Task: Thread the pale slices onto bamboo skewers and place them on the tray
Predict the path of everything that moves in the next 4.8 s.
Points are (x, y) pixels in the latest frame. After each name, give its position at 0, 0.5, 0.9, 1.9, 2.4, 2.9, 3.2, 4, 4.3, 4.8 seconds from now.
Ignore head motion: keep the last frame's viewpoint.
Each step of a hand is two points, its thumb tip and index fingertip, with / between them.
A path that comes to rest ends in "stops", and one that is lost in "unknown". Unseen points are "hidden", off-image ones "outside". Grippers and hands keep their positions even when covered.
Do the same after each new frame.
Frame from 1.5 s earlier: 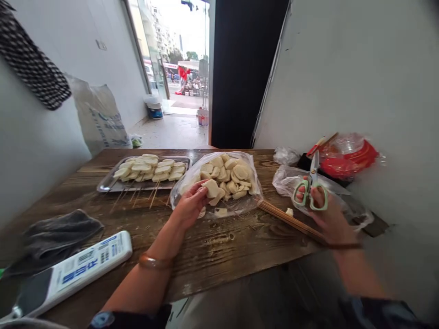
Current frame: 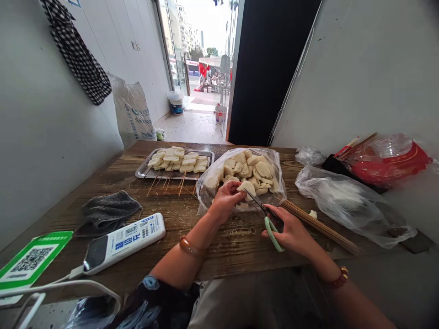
green-handled scissors: (268, 220) (270, 219) (269, 219) (270, 215) (276, 211) (291, 207) (294, 206) (296, 220) stops
pale slice: (247, 189) (246, 191) (248, 191) (251, 192) (250, 190) (250, 194) (245, 188) (231, 181) (222, 174) (216, 173)
left hand: (249, 194)/(243, 187) (249, 194)/(242, 189) (249, 194)/(244, 187) (253, 196)/(245, 190) (253, 195)/(246, 188) (253, 195)/(252, 186) (248, 190)/(247, 184) (232, 182)/(230, 174) (224, 175)/(221, 172) (217, 173)/(215, 170)
right hand: (264, 231)/(262, 207) (268, 225)/(265, 207) (267, 228)/(264, 205) (265, 222)/(262, 204) (273, 217)/(271, 205) (300, 215)/(294, 202) (303, 211)/(297, 202) (245, 201)/(242, 199) (249, 196)/(246, 197) (242, 200)/(242, 207)

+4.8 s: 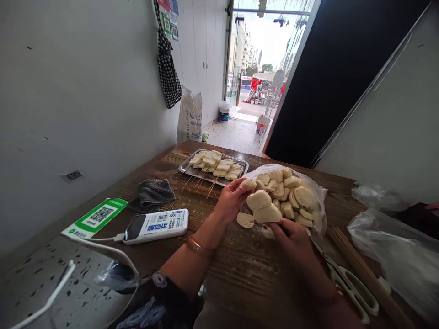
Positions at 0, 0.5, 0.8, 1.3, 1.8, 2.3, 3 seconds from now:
pale slice: (248, 185) (252, 186) (252, 186) (254, 187) (256, 190) (256, 193) (259, 191)
left hand: (250, 185)/(248, 180) (253, 186)/(251, 181) (253, 186)/(252, 181) (255, 187)/(253, 182) (260, 192)/(256, 190) (259, 193)/(256, 193) (254, 186)/(258, 185)

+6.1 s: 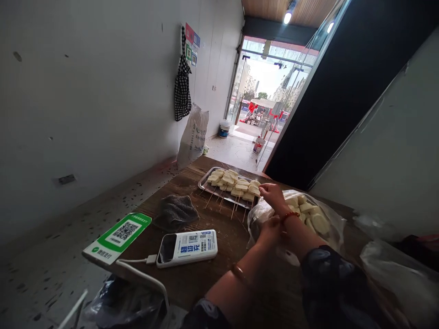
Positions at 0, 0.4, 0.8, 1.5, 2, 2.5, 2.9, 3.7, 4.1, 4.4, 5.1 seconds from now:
bundle of bamboo skewers: hidden hidden (379, 279) (365, 277) (387, 287) (355, 273) (328, 262) (325, 262) (322, 258) (321, 257) (383, 286)
right hand: (260, 189)/(259, 191) (312, 205)/(307, 202) (390, 269)/(377, 261) (375, 288)/(374, 282) (388, 291)/(381, 283) (351, 277)/(347, 267) (331, 275)/(327, 265) (333, 280)/(328, 267) (327, 277)/(323, 263) (326, 275)/(323, 263) (383, 294)/(382, 283)

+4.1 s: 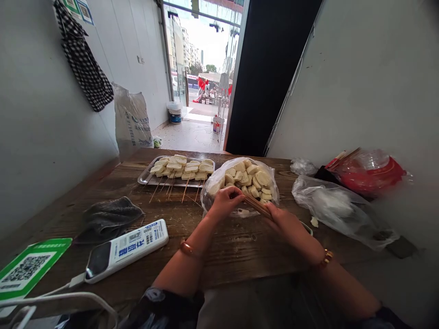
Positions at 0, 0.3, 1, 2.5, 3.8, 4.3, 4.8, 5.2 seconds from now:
bundle of bamboo skewers: (261, 207) (261, 207) (305, 208) (333, 217) stops
single bamboo skewer: hidden hidden hidden (201, 191) (274, 218) (275, 217) (275, 216) (272, 208)
left hand: (246, 197)/(243, 199) (246, 195)/(241, 198) (225, 179)/(221, 182) (226, 181)/(221, 186) (232, 196)/(233, 196) (246, 187)/(243, 186) (258, 192)/(258, 189) (249, 178)/(243, 178)
right hand: (265, 219)/(262, 211) (263, 218)/(262, 210) (301, 213)/(302, 207) (262, 206)/(256, 199) (266, 184)/(261, 182) (273, 180)/(266, 178) (274, 178)/(266, 177) (268, 181)/(261, 179)

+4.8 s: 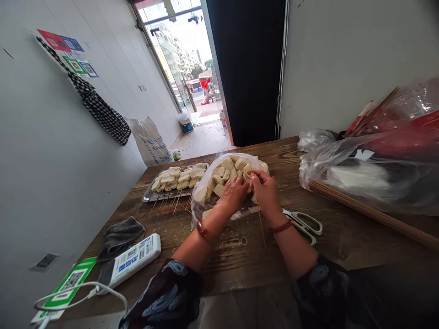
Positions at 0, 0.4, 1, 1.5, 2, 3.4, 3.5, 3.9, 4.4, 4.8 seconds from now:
single bamboo skewer: (260, 218) (256, 209) (235, 200) (227, 203) (223, 203) (225, 204) (225, 203) (239, 235) (237, 227) (243, 236)
pale slice: hidden (223, 180) (219, 197) (210, 190) (210, 189) (210, 189) (210, 189) (209, 193) stops
left hand: (247, 190)/(249, 186) (222, 182)/(221, 181) (224, 199)/(222, 187) (205, 189)/(203, 188) (207, 189)/(207, 187) (208, 190)/(208, 186) (209, 190)/(209, 186) (209, 191)/(208, 188) stops
right hand: (252, 174)/(247, 174) (246, 178)/(241, 177) (228, 197)/(224, 195) (224, 203)/(219, 198) (224, 206)/(217, 197) (225, 205)/(219, 197) (225, 205)/(219, 197) (220, 211)/(214, 204) (222, 208)/(216, 204) (223, 203)/(220, 201)

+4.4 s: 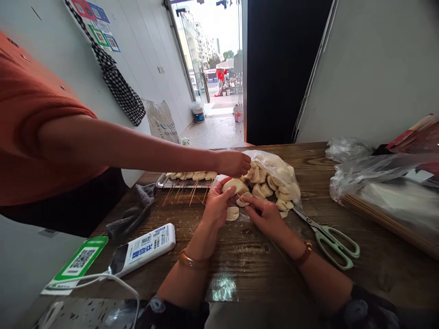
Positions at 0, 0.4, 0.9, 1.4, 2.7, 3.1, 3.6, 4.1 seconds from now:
single bamboo skewer: (264, 230) (272, 242) (236, 220) (237, 232) (236, 231) (239, 232) (239, 201) (241, 200)
pale slice: (235, 187) (232, 186) (216, 182) (215, 181) (214, 183) (216, 183) (228, 185) (229, 185)
pale oval slice: (232, 214) (232, 214) (232, 214) (230, 218) (234, 196) (232, 205) stops
left hand: (238, 186)/(232, 180) (236, 186)/(230, 180) (220, 181)/(215, 177) (218, 181)/(214, 176) (218, 182)/(216, 178) (221, 182)/(217, 178) (230, 184)/(227, 180) (231, 184)/(228, 179)
right hand: (247, 207)/(239, 201) (250, 202)/(244, 198) (269, 190)/(264, 187) (235, 221)/(231, 213) (236, 200)/(234, 193) (237, 206)/(234, 200) (240, 206)/(236, 200) (244, 206)/(237, 197)

